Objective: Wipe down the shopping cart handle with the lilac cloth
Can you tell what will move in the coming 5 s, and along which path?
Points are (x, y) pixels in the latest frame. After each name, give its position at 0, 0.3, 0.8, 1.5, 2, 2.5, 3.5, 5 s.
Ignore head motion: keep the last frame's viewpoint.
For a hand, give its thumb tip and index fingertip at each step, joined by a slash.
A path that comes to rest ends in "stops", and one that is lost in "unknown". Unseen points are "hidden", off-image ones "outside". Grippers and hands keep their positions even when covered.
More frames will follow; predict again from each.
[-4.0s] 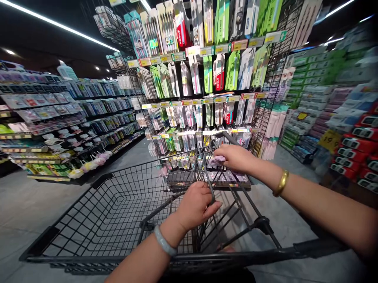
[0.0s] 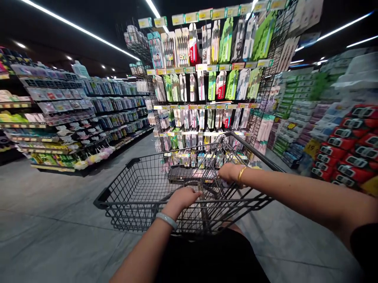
black wire shopping cart: (186, 187) (187, 189) (193, 188) (197, 194) (197, 194) (202, 189) (199, 188) (199, 186)
lilac cloth: hidden (216, 198) (206, 195) (226, 215) (225, 205) (230, 200) (223, 202) (175, 201)
left hand: (202, 191)/(194, 199) (201, 191)/(195, 198) (202, 191)/(194, 197) (237, 216)/(221, 177) (223, 192)/(223, 183) (231, 195)/(229, 197) (229, 210)/(222, 199) (177, 202)/(172, 199)

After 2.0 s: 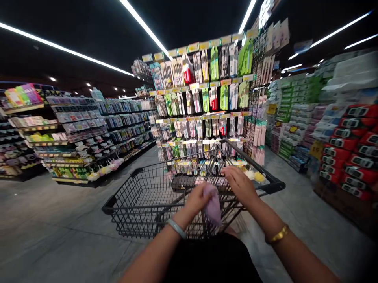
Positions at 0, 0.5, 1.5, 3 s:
black wire shopping cart: (186, 193) (190, 190) (192, 191) (195, 190)
lilac cloth: (212, 204) (215, 199) (211, 202) (171, 204)
left hand: (210, 193)/(211, 185) (216, 195)/(216, 198) (215, 209)/(210, 199) (173, 204)/(169, 201)
right hand: (225, 175)/(220, 174) (222, 183)/(215, 181) (211, 187)/(215, 195) (213, 184)/(219, 188)

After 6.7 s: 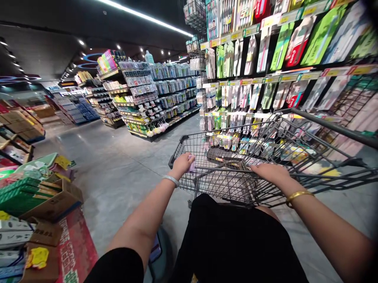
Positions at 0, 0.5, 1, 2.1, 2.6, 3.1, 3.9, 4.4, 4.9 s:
black wire shopping cart: (242, 167) (241, 164) (247, 163) (236, 162) (238, 159) (240, 160) (234, 159) (231, 160) (229, 160)
lilac cloth: (192, 166) (241, 166) (234, 164) (223, 167) (218, 162) (237, 163) (235, 167) (250, 163) (257, 163)
left hand: (197, 157)/(194, 160) (247, 168)/(238, 165) (224, 147)/(229, 148) (207, 158)/(199, 172) (219, 151)/(216, 156) (227, 154)/(219, 164) (234, 151)/(230, 161) (237, 161)/(229, 169) (237, 161)/(228, 171)
right hand: (251, 165)/(258, 172) (251, 167)/(257, 172) (231, 173)/(230, 153) (227, 167)/(224, 163) (222, 165)/(220, 163) (238, 165)/(239, 165) (233, 161)/(236, 164) (245, 168)/(248, 165) (253, 166)/(253, 164)

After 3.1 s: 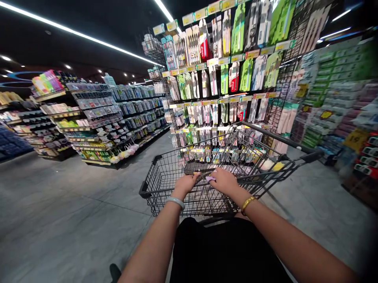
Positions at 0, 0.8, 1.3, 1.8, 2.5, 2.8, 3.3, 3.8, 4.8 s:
black wire shopping cart: (213, 175) (207, 174) (206, 175) (204, 177) (202, 175) (202, 175) (204, 175) (207, 173) (208, 172)
lilac cloth: (210, 178) (209, 183) (220, 177) (226, 175) (234, 189) (257, 183) (279, 181) (279, 181) (276, 177)
left hand: (199, 172)/(194, 183) (206, 168)/(204, 177) (210, 176)/(205, 186) (210, 176)/(204, 188) (207, 176)/(201, 188) (207, 176)/(200, 185) (207, 176)/(200, 186) (218, 171)/(210, 177) (239, 171)/(227, 181)
right hand: (211, 181)/(213, 180) (206, 177)/(209, 180) (217, 182)/(219, 178) (223, 179)/(223, 176) (238, 196)/(230, 193) (264, 181)/(273, 176) (290, 178)/(300, 175) (285, 176)/(295, 174) (264, 180)/(279, 175)

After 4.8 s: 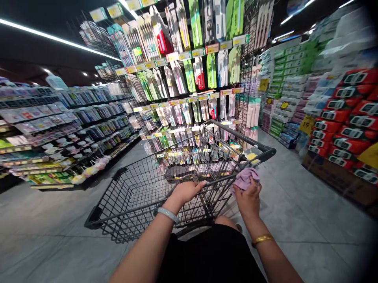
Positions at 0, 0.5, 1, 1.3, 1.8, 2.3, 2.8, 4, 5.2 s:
black wire shopping cart: (177, 185) (177, 183) (180, 183) (178, 184) (179, 184) (179, 184) (182, 182) (179, 184) (147, 208)
lilac cloth: (245, 179) (233, 177) (217, 195) (219, 201) (216, 195) (210, 197) (206, 199) (206, 196) (183, 202)
left hand: (206, 181)/(198, 192) (206, 181)/(199, 194) (206, 182)/(199, 194) (206, 182)/(197, 196) (206, 183)/(194, 195) (185, 189)/(178, 199) (174, 194)/(167, 203) (186, 192)/(177, 201) (163, 207)/(155, 219)
right hand: (235, 184)/(248, 176) (229, 185)/(237, 177) (218, 197)/(220, 187) (221, 204)/(221, 193) (217, 199)/(216, 187) (214, 201)/(209, 190) (206, 199)/(203, 189) (208, 196)/(205, 186) (185, 198)/(182, 189)

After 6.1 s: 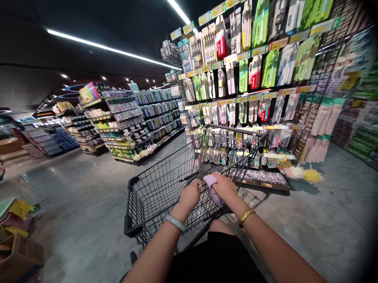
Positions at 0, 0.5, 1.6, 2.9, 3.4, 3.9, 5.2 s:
black wire shopping cart: (189, 185) (191, 186) (195, 197) (189, 197) (178, 193) (174, 192) (176, 183)
lilac cloth: (212, 186) (201, 186) (215, 195) (208, 212) (201, 205) (204, 210) (206, 172)
left hand: (200, 185)/(199, 187) (177, 196)/(175, 214) (201, 215)/(201, 226) (205, 221)/(206, 228) (202, 203)/(205, 212) (202, 195)/(203, 203) (203, 170)/(201, 170)
right hand: (215, 183)/(211, 178) (206, 189)/(204, 183) (220, 198)/(212, 188) (211, 208)/(204, 199) (205, 205)/(198, 197) (206, 210)/(203, 198) (205, 174)/(205, 171)

